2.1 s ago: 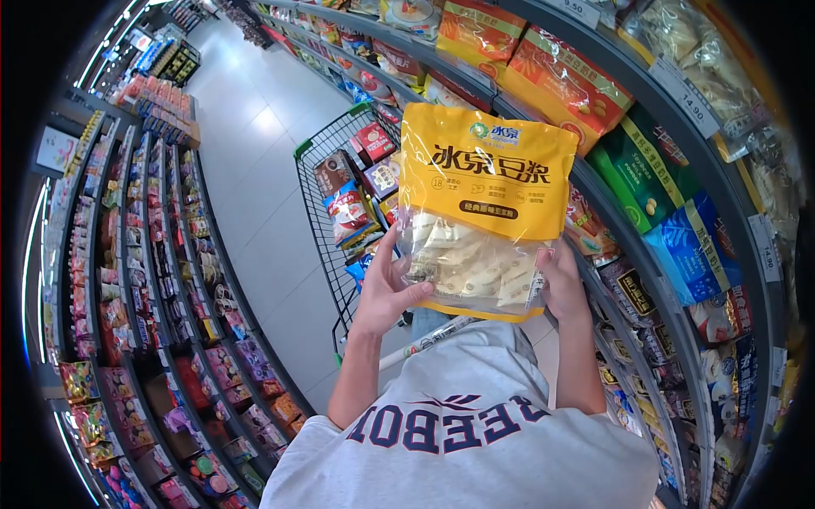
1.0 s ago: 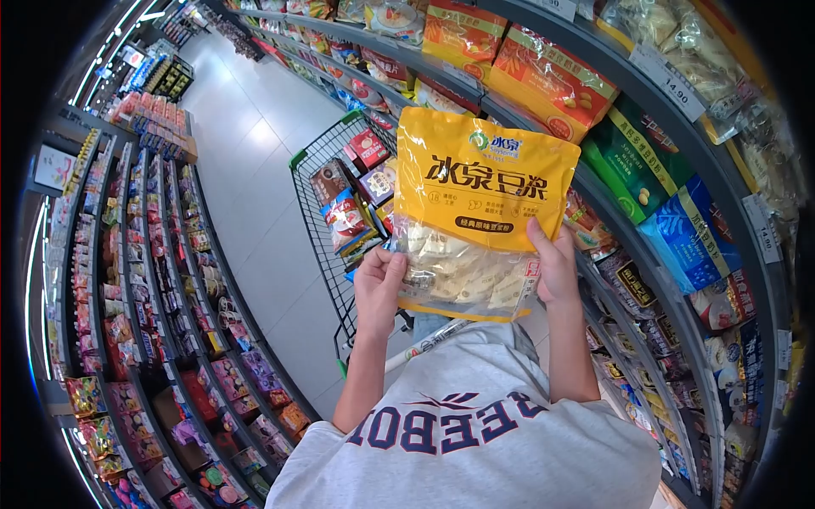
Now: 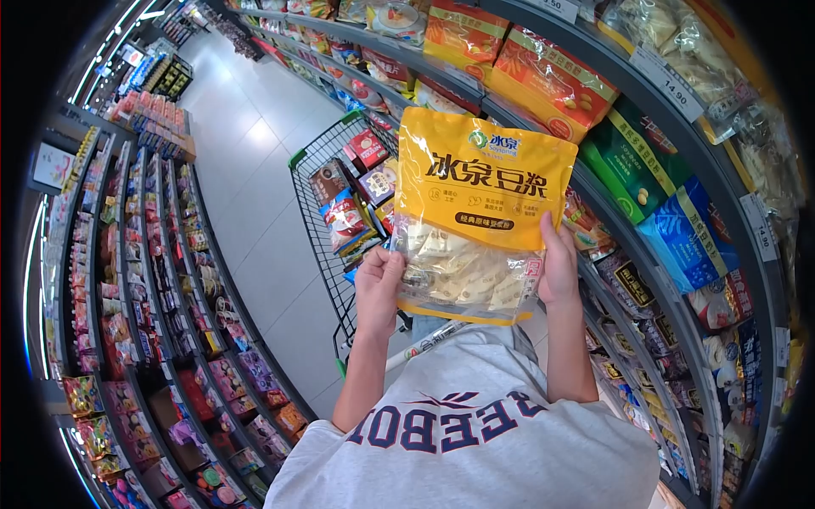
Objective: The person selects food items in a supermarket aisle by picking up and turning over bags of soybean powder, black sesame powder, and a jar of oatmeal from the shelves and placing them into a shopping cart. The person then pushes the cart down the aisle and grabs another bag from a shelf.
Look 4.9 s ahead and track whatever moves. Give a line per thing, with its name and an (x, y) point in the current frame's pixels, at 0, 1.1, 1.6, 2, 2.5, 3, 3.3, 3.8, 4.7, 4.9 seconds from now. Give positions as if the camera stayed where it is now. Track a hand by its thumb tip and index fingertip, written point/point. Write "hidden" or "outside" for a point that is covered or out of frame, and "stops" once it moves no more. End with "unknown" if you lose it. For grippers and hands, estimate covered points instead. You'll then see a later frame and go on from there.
yellow soy milk powder bag: (479, 215) (504, 228) (504, 242) (532, 220) (478, 232) (460, 221) (462, 215) (469, 213) (463, 216) (464, 216)
left hand: (395, 252)/(399, 264) (527, 331)/(531, 274) (525, 312)/(534, 258) (454, 296)/(431, 246) (443, 302)/(430, 257) (428, 292)/(404, 242) stops
right hand: (546, 212)/(525, 200) (527, 252)/(497, 241) (537, 249)/(511, 242) (529, 239)/(503, 234) (551, 220)/(517, 217) (497, 253)/(494, 218) stops

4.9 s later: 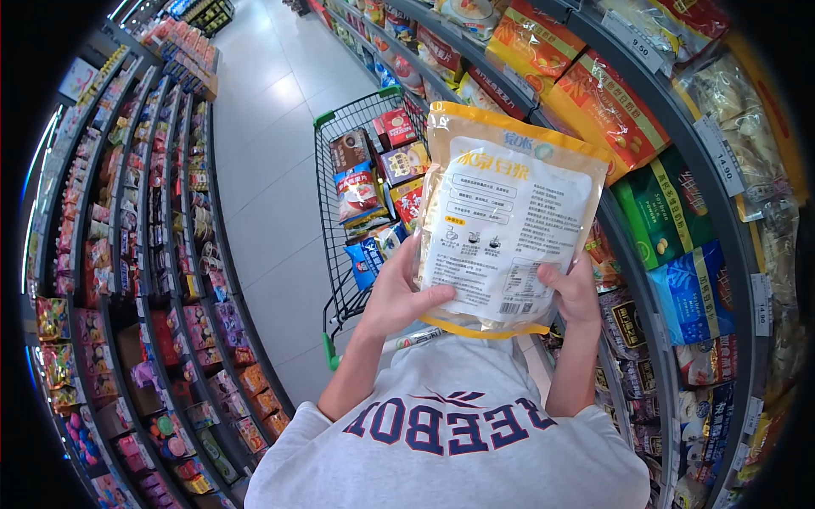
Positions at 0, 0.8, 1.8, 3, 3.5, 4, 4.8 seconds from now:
yellow soy milk powder bag: (507, 221) (498, 223) (492, 230) stops
right hand: (538, 269)/(538, 231) (531, 267)/(530, 232) (536, 257)/(532, 226) (556, 248)/(533, 235) stops

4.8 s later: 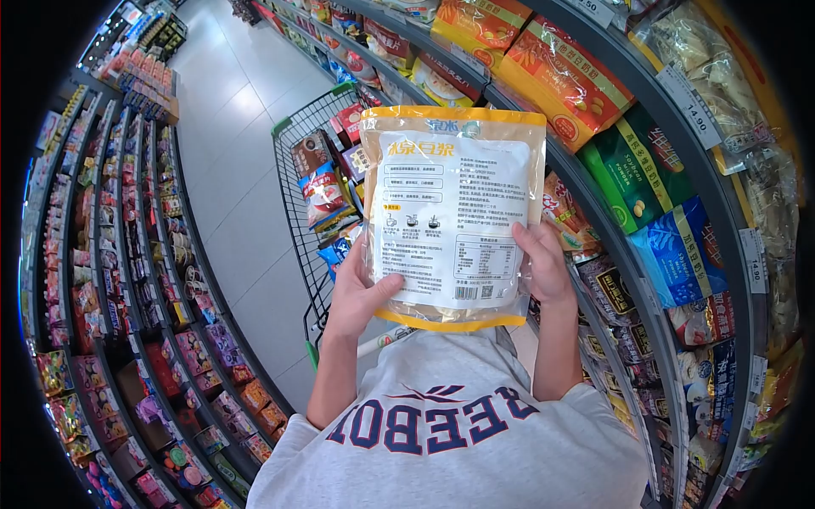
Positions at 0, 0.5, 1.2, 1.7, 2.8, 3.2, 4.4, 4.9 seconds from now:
yellow soy milk powder bag: (451, 218) (448, 217) (450, 215) (439, 239) (445, 216) (455, 199) (398, 205) (392, 193)
shopping cart with green trim: (329, 201) (329, 201) (329, 201) (329, 201) (329, 201) (329, 201) (319, 173) (313, 154)
left hand: (406, 277)/(385, 228) (403, 278)/(384, 231) (404, 277)/(382, 228) (412, 300)/(400, 254) (458, 318)/(463, 273) (391, 274)/(386, 254) (337, 281)/(336, 278) (324, 260)/(324, 256)
right hand: (515, 227)/(490, 216) (511, 226)/(487, 216) (495, 236)/(485, 214) (489, 252)/(487, 216) (447, 247)/(452, 215) (443, 204)/(438, 186) (384, 222)/(365, 197) (371, 210)/(360, 180)

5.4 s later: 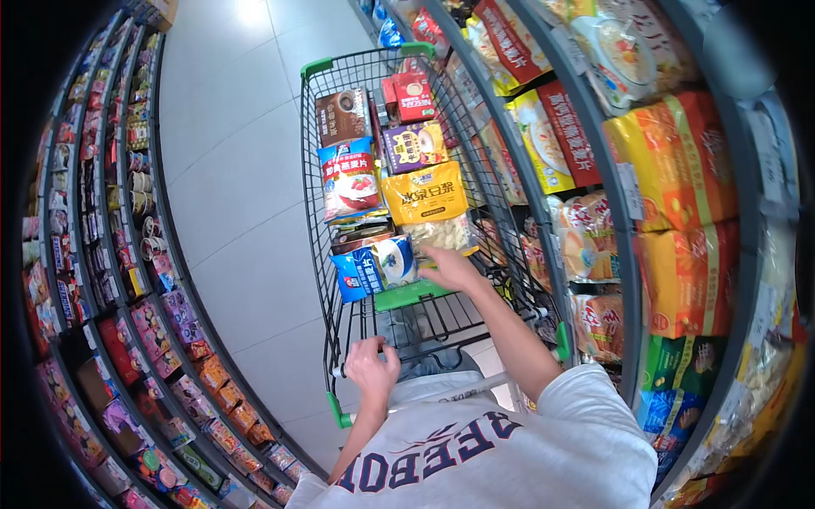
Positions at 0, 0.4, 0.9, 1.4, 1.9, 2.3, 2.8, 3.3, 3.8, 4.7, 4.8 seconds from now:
shopping cart with green trim: (395, 210) (429, 254) (463, 299) (469, 306) (478, 314) (476, 318) (476, 324) (456, 342) (445, 367) (445, 418) (444, 425)
left hand: (383, 347)/(382, 343) (400, 356)/(389, 349) (396, 384)/(380, 371) (390, 384)/(374, 372) (396, 391)/(374, 378) (396, 391)/(369, 378) (387, 391)/(360, 378) (392, 403)/(369, 394) (402, 427)/(381, 416) (408, 459)/(393, 450) (410, 463)/(394, 453)
right hand: (423, 273)/(423, 247) (485, 361)/(502, 330) (496, 360)/(513, 340) (512, 358)/(528, 341) (509, 367)/(530, 345) (506, 370)/(528, 346) (512, 373)/(525, 354) (499, 384)/(516, 368) (497, 404)/(519, 383) (499, 438)/(511, 422) (500, 442)/(512, 425)

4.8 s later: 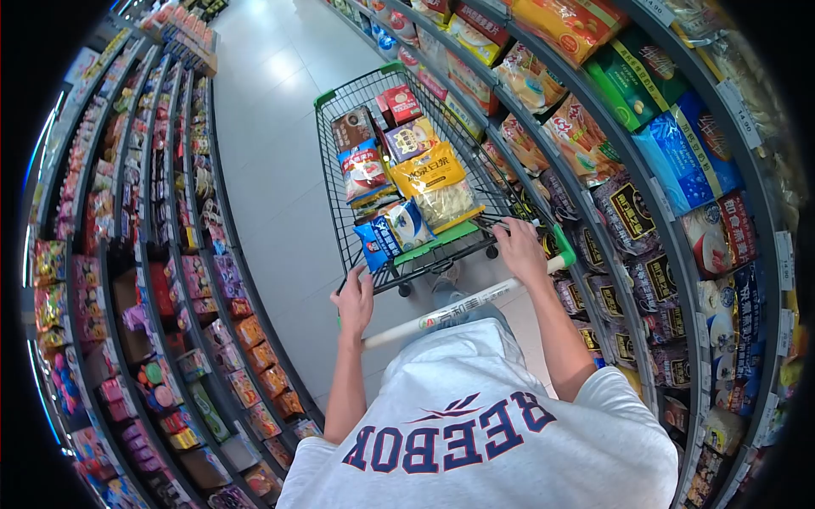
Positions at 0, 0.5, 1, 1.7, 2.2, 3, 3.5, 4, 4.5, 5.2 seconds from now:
shopping cart with green trim: (404, 192) (413, 226) (433, 254) (469, 288) (468, 291) (468, 295) (458, 298) stops
purple black sesame powder bag: (671, 366) (671, 366) (671, 366) (671, 366) (668, 369) (664, 369) (659, 421) (557, 453) (536, 464) (535, 462)
left hand: (385, 287)/(367, 272) (408, 342)/(382, 318) (433, 380)/(411, 362) (472, 417)/(460, 404) (483, 425)/(472, 423) (482, 427)/(472, 425) (575, 459)/(571, 433) (550, 477)/(541, 449) (517, 501)/(515, 462) (512, 506)/(514, 472)
right hand: (490, 238)/(504, 223) (508, 295)/(519, 280) (530, 343)/(542, 323) (579, 390)/(587, 373) (665, 378)/(679, 385) (661, 386)/(667, 382) (677, 432)/(674, 425) (572, 482)/(571, 450) (549, 489)/(557, 457) (556, 485)/(569, 455)

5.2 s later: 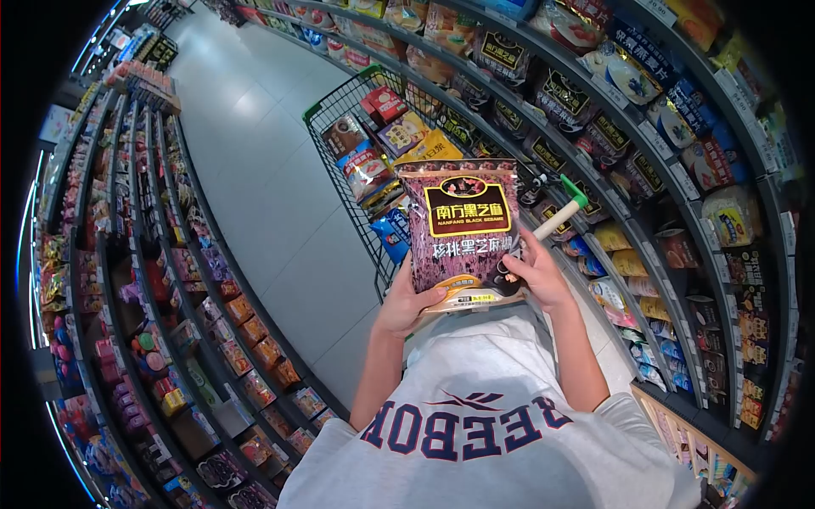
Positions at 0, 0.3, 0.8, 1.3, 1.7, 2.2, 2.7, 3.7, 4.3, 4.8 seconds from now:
purple black sesame powder bag: (463, 235) (488, 210) (542, 216) (560, 210) (560, 196) (530, 197) (487, 206) (518, 212) (580, 208) (621, 185)
left hand: (449, 289)/(433, 239) (485, 286)/(474, 229) (570, 266)/(573, 209) (546, 225)/(518, 175) (531, 232)/(512, 198) (505, 230)/(485, 201) (457, 232)/(449, 213) (458, 223)/(469, 244) (513, 214)/(525, 230) (568, 228)/(559, 210)
right hand: (505, 258)/(510, 226) (556, 223)/(535, 204) unknown

